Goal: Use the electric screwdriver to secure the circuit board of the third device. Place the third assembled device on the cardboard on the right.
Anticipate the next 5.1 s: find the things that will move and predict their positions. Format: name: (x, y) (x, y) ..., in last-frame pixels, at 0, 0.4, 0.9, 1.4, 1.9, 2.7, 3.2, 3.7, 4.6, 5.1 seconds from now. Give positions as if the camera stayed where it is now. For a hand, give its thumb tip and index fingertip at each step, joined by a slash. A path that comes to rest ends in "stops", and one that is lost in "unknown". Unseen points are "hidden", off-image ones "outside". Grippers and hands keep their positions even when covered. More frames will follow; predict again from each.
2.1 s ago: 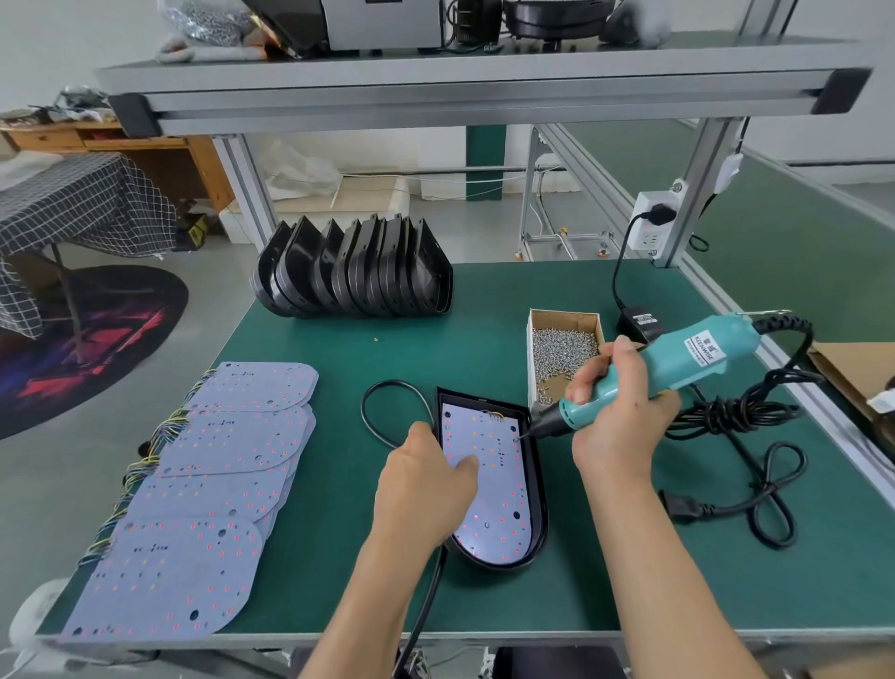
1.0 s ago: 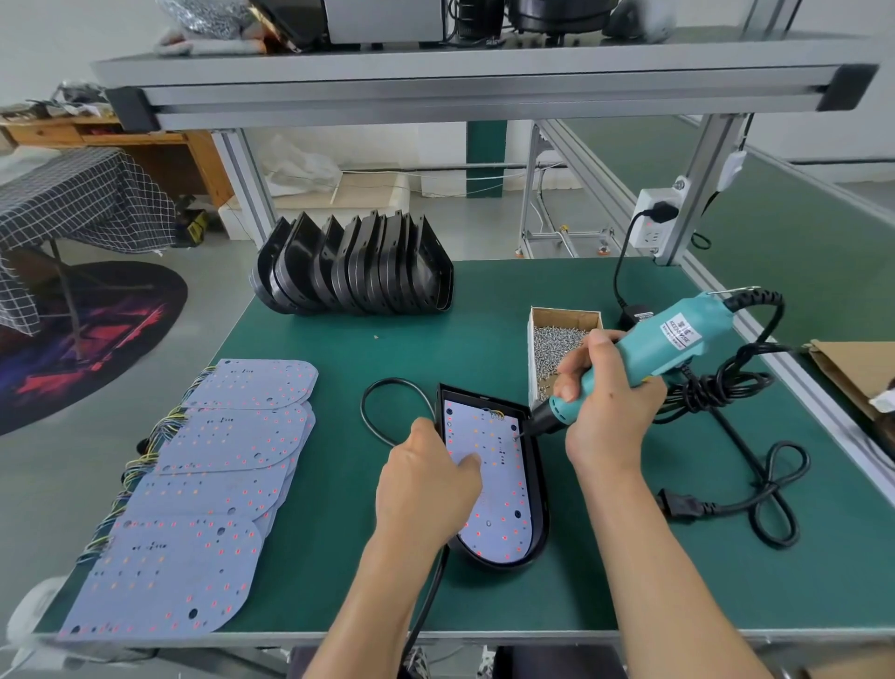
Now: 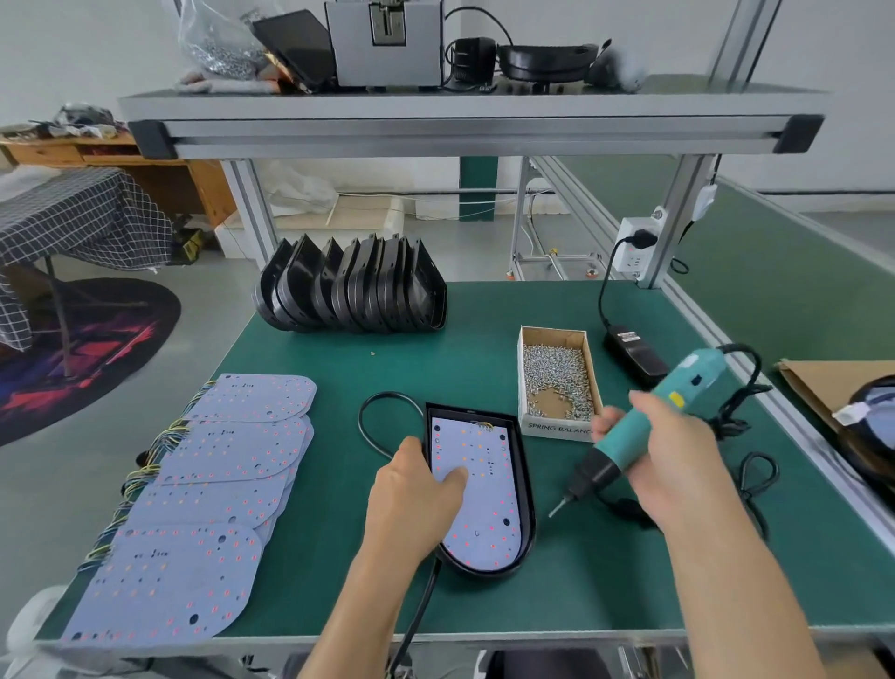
teal electric screwdriver: (647, 421) (629, 450) (614, 442) stops
assembled device with black casing, board and cable: (478, 489) (479, 486) (453, 448) (371, 389) (434, 453) (516, 444) (708, 490) (820, 560) outside outside
left hand: (456, 463)/(425, 474) (461, 462)/(433, 464) (430, 431)/(421, 426) (354, 388)/(356, 371) (402, 434)/(413, 413) (479, 417)/(504, 406) (725, 423)/(739, 430) outside outside (839, 563)/(832, 531)
right hand: (624, 392)/(630, 400) (608, 433)/(645, 443) (593, 427)/(611, 411) (470, 502)/(493, 494) (516, 414)/(520, 396) (596, 518)/(593, 504) (840, 490)/(789, 448) outside outside outside

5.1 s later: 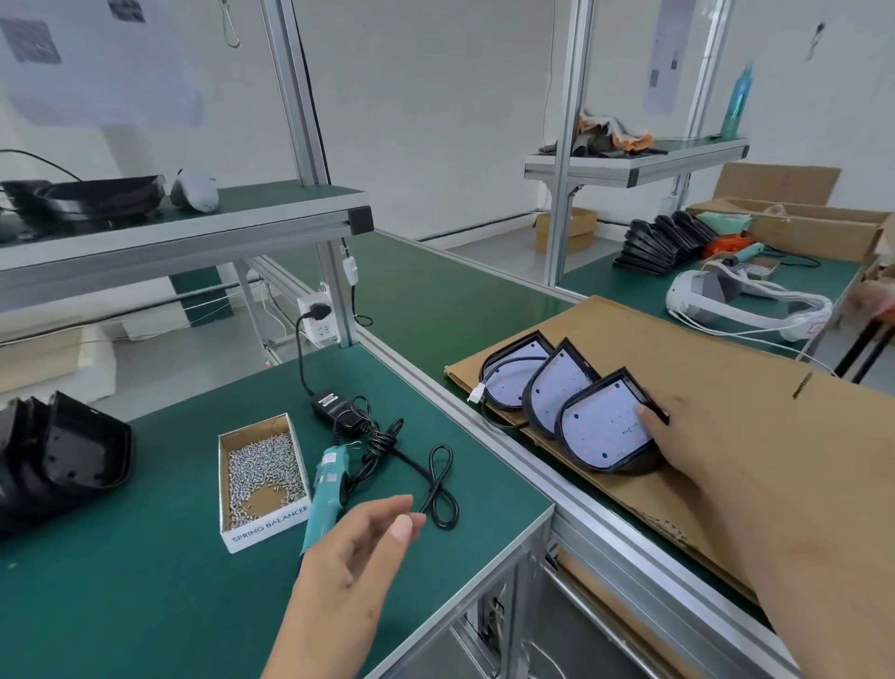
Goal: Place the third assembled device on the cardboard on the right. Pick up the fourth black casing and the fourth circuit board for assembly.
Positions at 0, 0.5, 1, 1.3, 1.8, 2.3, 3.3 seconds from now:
black plastic casing: (88, 444) (88, 444) (88, 444) (88, 444) (88, 444) (102, 436) (116, 619)
left hand: (405, 536)/(417, 507) (322, 562)/(343, 542) outside outside outside outside outside
right hand: (642, 408)/(638, 398) (666, 381)/(664, 387) (200, 588)/(187, 566) (96, 633)/(99, 611) (65, 496)/(73, 466) (96, 463)/(112, 463) outside

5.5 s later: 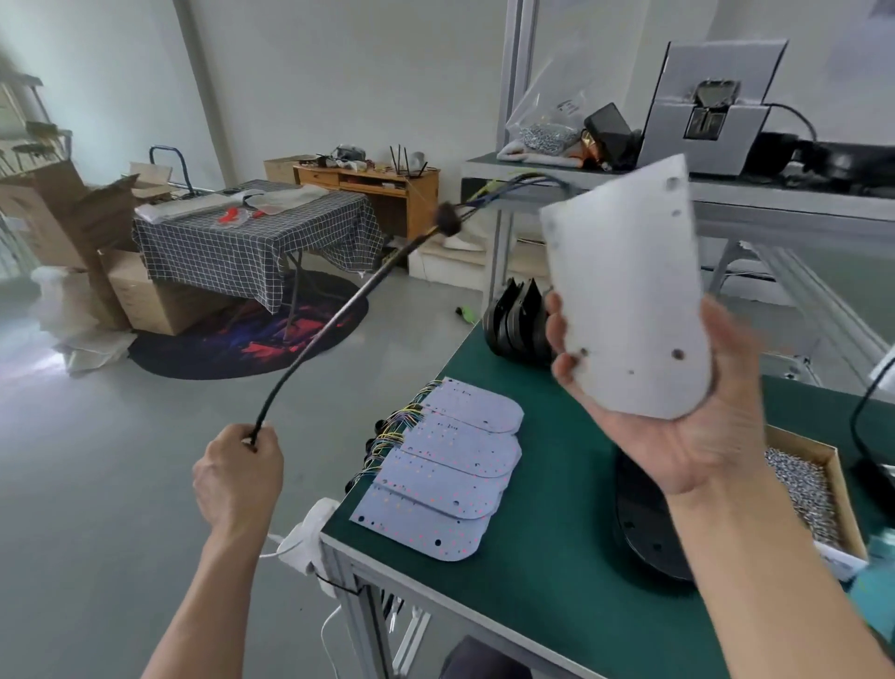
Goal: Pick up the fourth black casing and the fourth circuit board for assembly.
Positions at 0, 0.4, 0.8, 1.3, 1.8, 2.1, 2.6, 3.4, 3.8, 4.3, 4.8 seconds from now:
black plastic casing: (652, 511) (652, 511) (652, 511) (652, 511) (652, 511) (652, 511) (661, 515) (646, 533) (654, 535) (630, 513) (740, 496)
white LED circuit board with cable: (626, 291) outside (779, 488) (768, 524) (775, 524) (774, 529) (800, 528) (887, 589) stops
left hand: (258, 431)/(268, 446) (333, 376)/(336, 424) (654, 428)/(639, 458) (667, 448)/(641, 458) (657, 445)/(629, 448) (661, 448)/(651, 453) (657, 446)/(648, 422) (598, 460)/(597, 402) (578, 480)/(601, 435) (589, 494)/(606, 466) (588, 504)/(606, 486)
right hand: (691, 293)/(593, 272) outside/(836, 370) (726, 482)/(756, 471) (701, 541)/(739, 551) (702, 545)/(755, 537) (695, 551)/(766, 533) (691, 519)/(724, 499) (629, 448)/(638, 461) (626, 447)/(622, 466) (625, 515)/(615, 492) (713, 490)/(692, 446)

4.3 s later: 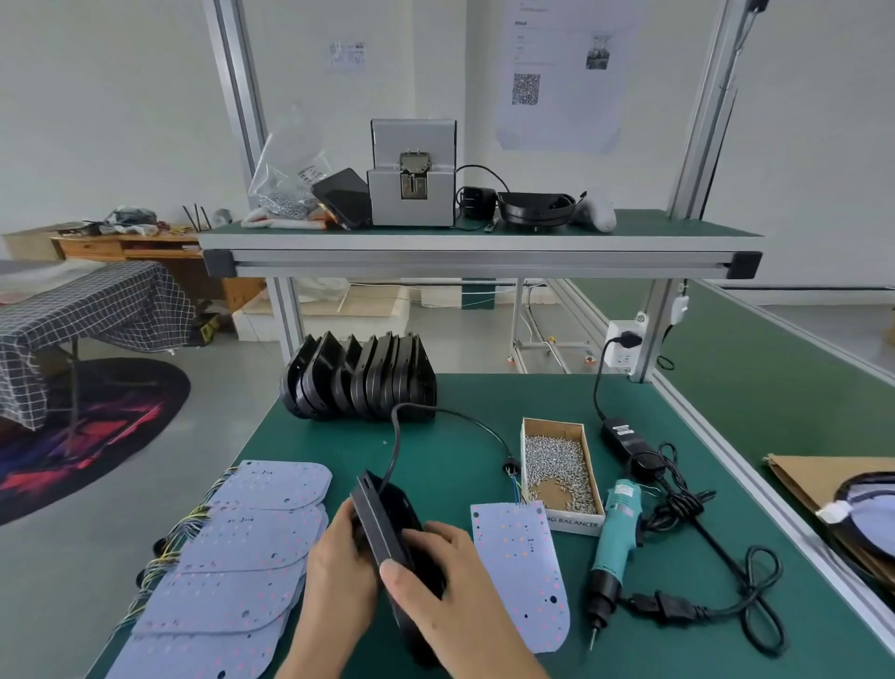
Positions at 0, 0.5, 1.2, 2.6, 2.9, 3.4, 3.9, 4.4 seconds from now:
black plastic casing: (399, 560) (453, 519) (469, 435) (432, 499) (422, 488) (426, 494) (437, 501) (440, 504)
white LED circuit board with cable: (520, 574) (520, 574) (520, 574) (517, 594) (514, 586) (519, 573) (513, 591) (507, 611)
left hand: (383, 547)/(390, 513) (372, 562)/(385, 537) (400, 411)/(399, 390) (413, 439)/(422, 444) (398, 436)/(410, 427) (403, 440)/(411, 441) (423, 444)/(438, 435) (433, 454)/(437, 431)
right hand: (385, 569)/(390, 541) (438, 519)/(446, 472) (446, 420)/(463, 411) (422, 437)/(419, 432) (456, 448)/(456, 420) (451, 435)/(449, 420) (429, 441)/(416, 433) (425, 437)/(425, 435)

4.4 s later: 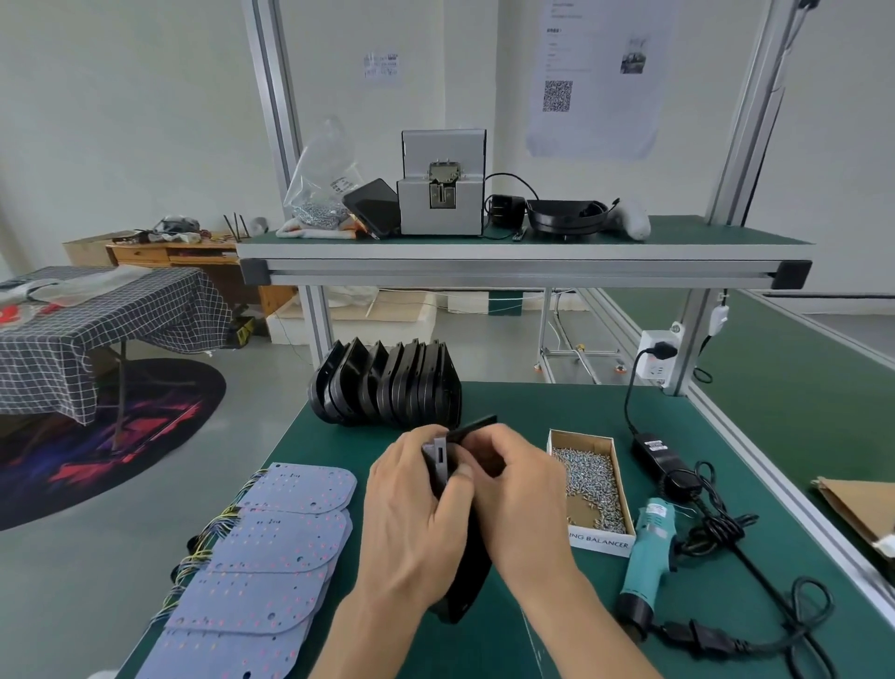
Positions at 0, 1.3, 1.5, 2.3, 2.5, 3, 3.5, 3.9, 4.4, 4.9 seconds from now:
black plastic casing: (464, 521) (476, 549) (458, 523) (466, 538) (464, 551) (487, 561) (488, 564) (500, 579) (489, 591) (493, 592)
white LED circuit board with cable: (533, 637) (537, 643) (516, 591) (547, 613) (515, 595) (500, 569) (490, 570) (500, 586) (489, 597) (494, 601)
left hand: (459, 467)/(463, 443) (471, 488)/(477, 461) (444, 462)/(436, 472) (457, 482)/(453, 486) (456, 480)/(466, 499) (435, 455)/(440, 423) (418, 452)/(445, 430) (397, 469)/(458, 482) (471, 517)/(463, 529) (459, 514)/(468, 534)
right hand: (450, 448)/(451, 446) (455, 484)/(434, 479) (526, 506)/(529, 472) (538, 534)/(510, 531) (532, 519)/(501, 505) (539, 514)/(534, 476) (532, 529)/(538, 481) (540, 553)/(537, 512) (528, 572)/(538, 525) (513, 530)/(500, 506)

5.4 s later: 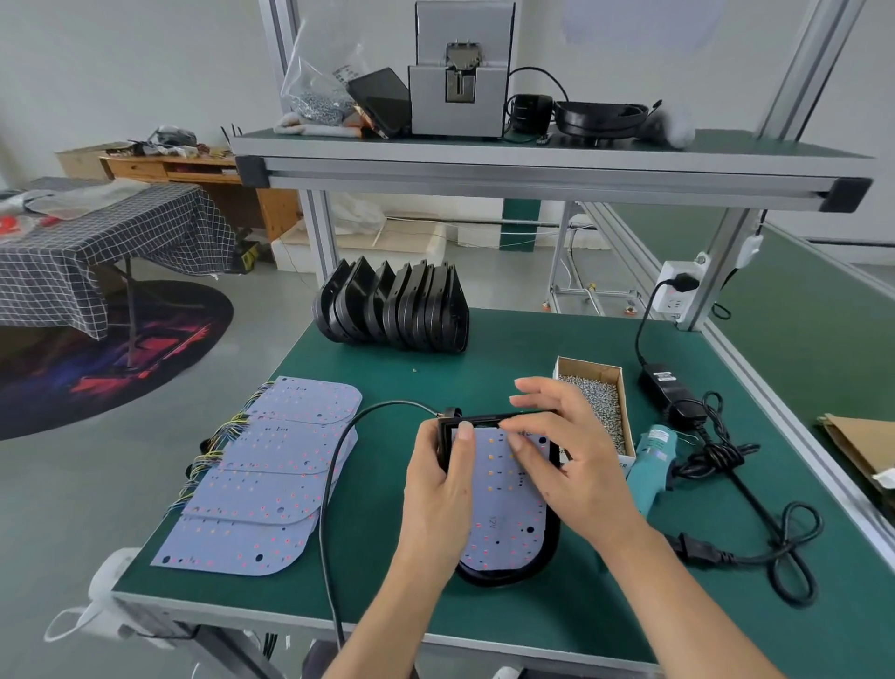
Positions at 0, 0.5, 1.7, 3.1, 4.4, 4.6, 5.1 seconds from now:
black plastic casing: (499, 497) (501, 495) (534, 546) (541, 561) (577, 581) (546, 600) (550, 612)
white LED circuit board with cable: (501, 497) (502, 497) (531, 549) hidden hidden hidden hidden
left hand: (464, 421)/(468, 450) (476, 427)/(473, 433) (475, 468)/(470, 426) (532, 361)/(553, 356) (553, 362)/(577, 366) (557, 359)/(581, 365) (561, 375)/(581, 373)
right hand: (513, 431)/(503, 424) (511, 426)/(513, 387) (537, 465)/(540, 450) (536, 432)/(530, 443) (546, 496)/(526, 479) (543, 511)/(530, 494) unknown

